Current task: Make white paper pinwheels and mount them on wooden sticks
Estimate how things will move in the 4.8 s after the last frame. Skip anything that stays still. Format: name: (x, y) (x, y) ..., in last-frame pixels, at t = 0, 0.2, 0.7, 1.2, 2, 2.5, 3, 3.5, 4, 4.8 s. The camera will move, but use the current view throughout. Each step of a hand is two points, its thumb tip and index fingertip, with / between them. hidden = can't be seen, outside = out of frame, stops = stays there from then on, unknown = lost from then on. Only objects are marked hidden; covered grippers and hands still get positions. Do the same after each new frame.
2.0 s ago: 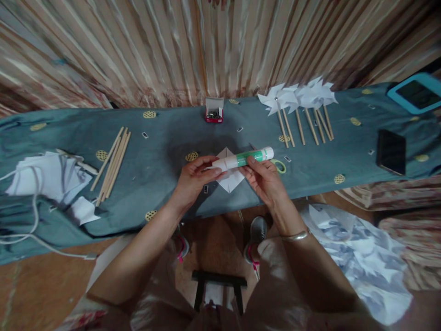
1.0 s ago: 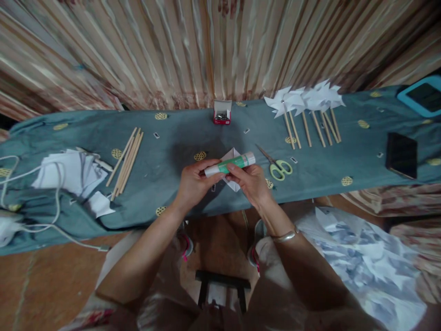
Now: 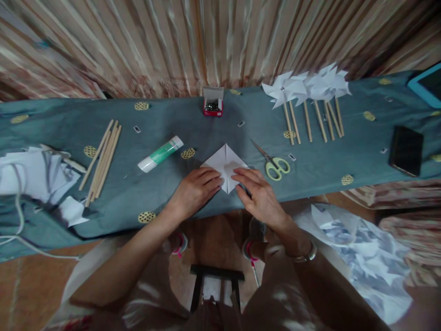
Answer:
left hand: (220, 186)/(224, 182) (220, 187)/(224, 182) (219, 187)/(224, 182) (224, 192)/(227, 192) (224, 190)/(226, 191) (224, 193)/(228, 189) stops
right hand: (238, 186)/(229, 179) (239, 186)/(229, 178) (238, 184)/(230, 178) (232, 189)/(230, 191) (231, 186)/(229, 187) (231, 183)/(230, 185) (235, 184)/(233, 187) (234, 183)/(232, 186) (235, 184)/(222, 180) (242, 181)/(229, 168)

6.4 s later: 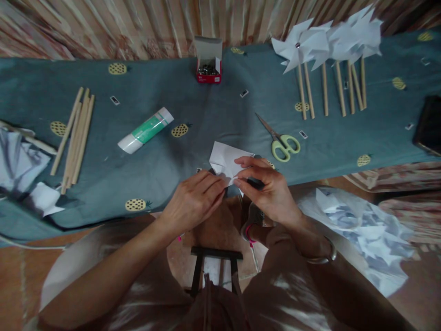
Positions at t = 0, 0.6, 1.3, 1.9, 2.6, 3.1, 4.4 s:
left hand: (224, 191)/(227, 185) (225, 187)/(232, 182) (225, 186)/(232, 181) (225, 186)/(232, 181) (224, 188)/(229, 184) (210, 176)/(216, 174) (222, 194)/(223, 194)
right hand: (238, 180)/(235, 183) (237, 176)/(234, 179) (236, 176)/(233, 179) (236, 177)/(228, 173) (233, 179)/(219, 175) (251, 177)/(239, 164) (240, 187)/(238, 189)

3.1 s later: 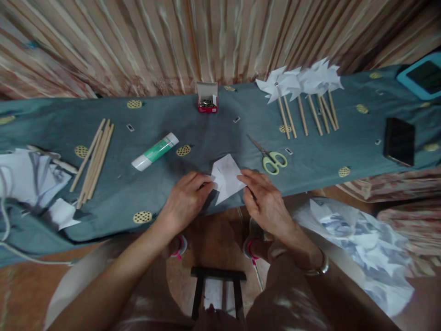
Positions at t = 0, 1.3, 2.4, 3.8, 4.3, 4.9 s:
left hand: (211, 189)/(216, 187) (222, 205)/(223, 205) (223, 197)/(224, 195) (223, 198)/(227, 198) (227, 201)/(232, 195) (226, 201)/(231, 196)
right hand: (246, 189)/(236, 178) (237, 198)/(236, 200) (236, 196)/(227, 190) (244, 200)/(238, 196) (236, 191)/(235, 194) (234, 188)/(233, 192)

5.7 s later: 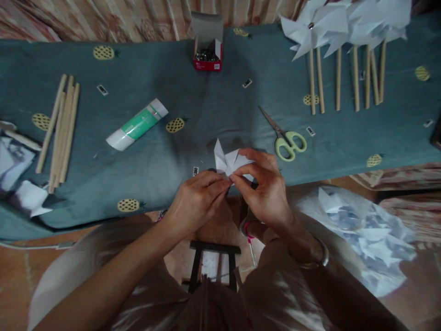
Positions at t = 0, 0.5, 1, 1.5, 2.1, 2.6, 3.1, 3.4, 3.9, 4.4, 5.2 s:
left hand: (226, 188)/(232, 183) (226, 186)/(233, 181) (226, 185)/(232, 182) (226, 185)/(231, 183) (225, 186)/(232, 182) (225, 188)/(231, 182) (218, 172)/(222, 169) (223, 179)/(226, 174) (230, 186)/(229, 183) (227, 192)/(228, 189) (233, 196)/(239, 189)
right hand: (234, 174)/(233, 179) (235, 177)/(236, 181) (235, 178)/(235, 182) (236, 179)/(230, 174) (240, 182)/(226, 174) (242, 182)/(227, 172) (259, 171)/(249, 160) (257, 176)/(245, 169) (255, 181)/(246, 169) (249, 186)/(245, 184) (246, 178)/(240, 182)

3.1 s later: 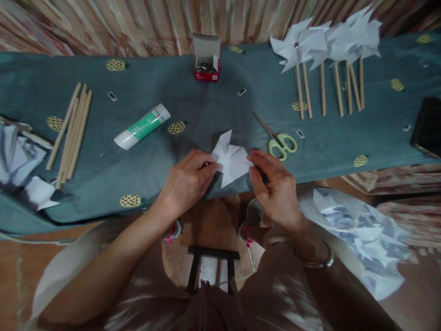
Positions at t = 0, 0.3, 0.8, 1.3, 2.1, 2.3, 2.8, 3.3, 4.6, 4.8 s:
left hand: (215, 170)/(219, 168) (220, 176)/(222, 171) (226, 182)/(226, 181) (224, 188)/(225, 186) (229, 191)/(235, 186) (229, 191)/(236, 186) (230, 190)/(237, 184) stops
right hand: (253, 169)/(244, 159) (251, 173)/(240, 167) (249, 178)/(241, 167) (244, 183)/(240, 180) (241, 175)/(235, 179) (239, 174)/(236, 179) (238, 174)/(236, 179) (238, 174)/(237, 178) (238, 174)/(234, 176) (238, 174)/(233, 176)

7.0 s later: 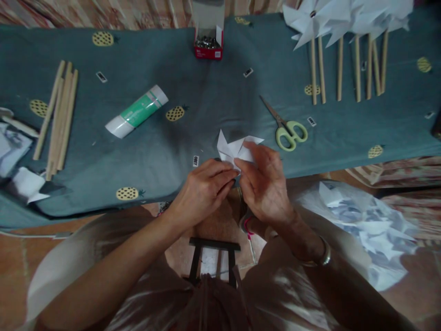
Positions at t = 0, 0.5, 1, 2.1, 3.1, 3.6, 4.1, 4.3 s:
white paper pinwheel sheet: (234, 157) (234, 156) (233, 151) (207, 141) (206, 142) (204, 139) stops
left hand: (233, 180)/(240, 176) (218, 170)/(218, 163) (218, 155)/(214, 144) (212, 148)/(204, 127) (214, 152)/(201, 123) (207, 147)/(198, 120) (204, 143)/(195, 117) (202, 145)/(192, 115)
right hand: (243, 173)/(231, 164) (236, 179)/(230, 163) (243, 167)/(231, 160) (239, 156)/(232, 124) (199, 143)/(218, 120) (201, 141)/(221, 121) (198, 145)/(215, 125) (198, 147)/(213, 126)

